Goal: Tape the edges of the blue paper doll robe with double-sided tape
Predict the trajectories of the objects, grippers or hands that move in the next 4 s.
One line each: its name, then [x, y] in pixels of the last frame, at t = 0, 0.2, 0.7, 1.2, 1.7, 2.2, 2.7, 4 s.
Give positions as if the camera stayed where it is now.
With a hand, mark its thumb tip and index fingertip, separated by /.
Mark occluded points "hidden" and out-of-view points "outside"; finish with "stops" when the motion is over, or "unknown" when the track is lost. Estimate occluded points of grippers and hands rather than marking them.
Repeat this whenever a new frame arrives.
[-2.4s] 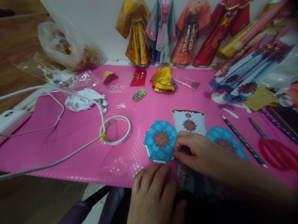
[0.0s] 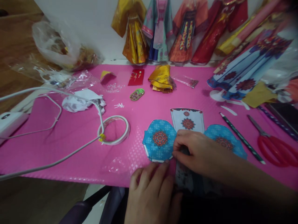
left hand: [178, 184]/[174, 175] [179, 185]/[175, 174] [183, 186]/[176, 176] [184, 185]/[176, 171] [184, 183]/[175, 170] [184, 181]/[175, 171] [184, 184]/[175, 169] [179, 189]/[172, 174]

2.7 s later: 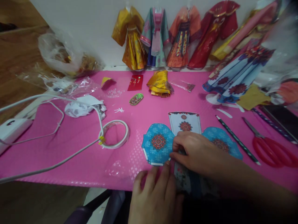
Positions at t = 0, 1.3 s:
left hand: [183, 186]/[174, 171] [178, 191]/[171, 176]

